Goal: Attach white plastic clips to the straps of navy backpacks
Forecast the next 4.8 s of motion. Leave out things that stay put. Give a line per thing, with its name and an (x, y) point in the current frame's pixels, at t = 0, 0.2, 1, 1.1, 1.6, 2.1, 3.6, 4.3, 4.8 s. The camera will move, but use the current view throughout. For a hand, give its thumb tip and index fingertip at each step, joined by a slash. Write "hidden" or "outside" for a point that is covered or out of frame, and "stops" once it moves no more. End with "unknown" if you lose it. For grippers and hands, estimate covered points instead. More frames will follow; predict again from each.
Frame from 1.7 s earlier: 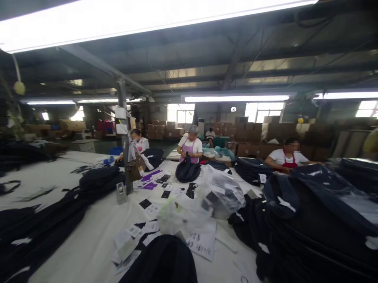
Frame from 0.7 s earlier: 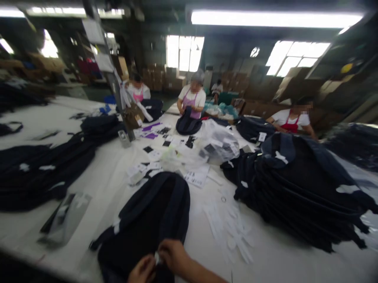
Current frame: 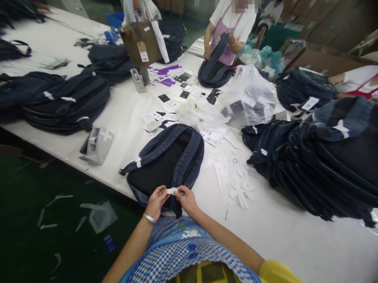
navy backpack: (167, 165) (167, 165) (172, 163) (172, 161) (170, 162) (167, 173) (156, 203) (160, 210) (162, 214)
white plastic clip: (172, 191) (172, 190) (186, 186) stops
left hand: (168, 190)/(165, 187) (166, 188)/(168, 186) (170, 193)/(169, 184) (165, 204)/(168, 191) (149, 198)/(158, 183) (151, 191)/(157, 190) (147, 216)/(155, 198) (151, 216)/(158, 204) (163, 232)/(171, 222)
right hand: (175, 191)/(176, 194) (180, 190)/(179, 192) (194, 195)/(196, 186) (193, 198)/(193, 189) (179, 204)/(174, 197) (179, 206)/(174, 202) (158, 217)/(162, 214) (178, 224)/(188, 208) (178, 225)/(187, 211)

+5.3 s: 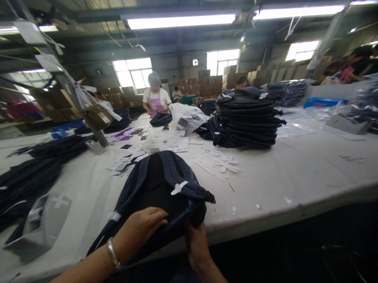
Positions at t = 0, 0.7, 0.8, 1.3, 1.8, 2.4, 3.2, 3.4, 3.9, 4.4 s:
navy backpack: (155, 197) (158, 199) (157, 200) (156, 197) (153, 199) (156, 197) (150, 202) (145, 205) (153, 200) (150, 201)
left hand: (166, 221)/(170, 218) (159, 207)/(159, 205) (159, 207)/(158, 204) (182, 208)/(185, 200) (179, 200)/(181, 200) (138, 241)/(135, 211) (123, 226)/(130, 224) (118, 231)/(129, 224) (131, 239)/(117, 231) (128, 236)/(120, 231)
right hand: (187, 216)/(190, 202) (198, 216)/(217, 195) (193, 213)/(207, 192) (189, 206)/(193, 199) (200, 219)/(212, 200) (190, 196)/(182, 193) (139, 279)/(120, 270) (150, 237)/(136, 225) (158, 224)/(142, 220) (130, 234)/(120, 222)

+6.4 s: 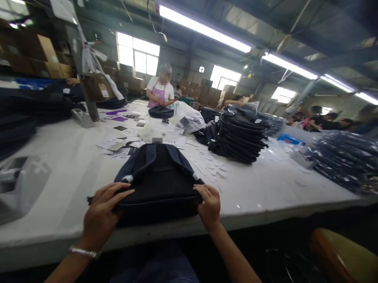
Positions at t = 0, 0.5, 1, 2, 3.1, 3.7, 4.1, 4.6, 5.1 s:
navy backpack: (158, 182) (159, 193) (157, 192) (148, 190) (143, 190) (145, 195) (147, 191) (147, 191) (150, 188)
right hand: (198, 198)/(194, 190) (198, 219)/(210, 206) (196, 202)/(204, 189) (194, 216)/(194, 201) (170, 209)/(163, 193) (165, 203)/(156, 194) (166, 200)/(160, 190) (170, 203)/(159, 194) (171, 206)/(157, 197)

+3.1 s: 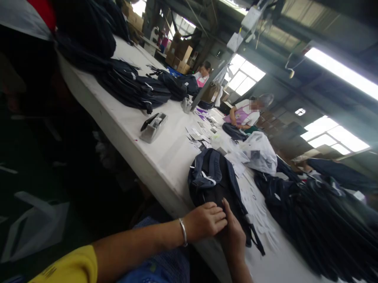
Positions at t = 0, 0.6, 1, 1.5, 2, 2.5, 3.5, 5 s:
left hand: (220, 228)/(225, 226) (187, 191)/(189, 183) (194, 188)/(190, 175) (194, 192)/(190, 183) (189, 189)/(185, 185) (182, 189)/(180, 179) (179, 179)/(180, 178) (199, 217)/(212, 210)
right hand: (221, 222)/(225, 205) (220, 213)/(218, 199) (223, 212)/(223, 200) (224, 217)/(221, 202) (222, 220)/(218, 202) (218, 215)/(216, 200) (217, 215)/(212, 198) (222, 234)/(223, 219)

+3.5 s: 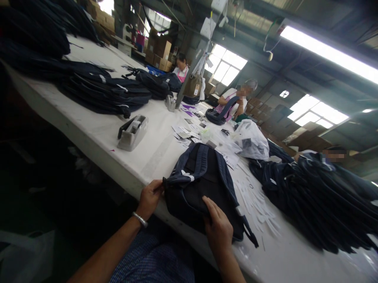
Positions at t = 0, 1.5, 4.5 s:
navy backpack: (201, 189) (198, 186) (331, 160)
left hand: (165, 185)/(168, 183) (191, 224)/(205, 213) (333, 138)/(312, 136)
right hand: (211, 216)/(204, 199) (219, 237)/(217, 220) outside

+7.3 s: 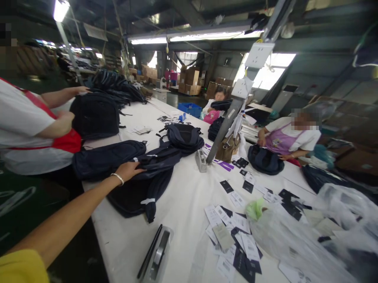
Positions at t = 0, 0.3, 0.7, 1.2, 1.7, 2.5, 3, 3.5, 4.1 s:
navy backpack: (151, 164) (164, 168) outside outside outside outside outside outside outside
left hand: (145, 171)/(143, 167) (168, 169)/(163, 162) outside outside outside outside outside outside outside

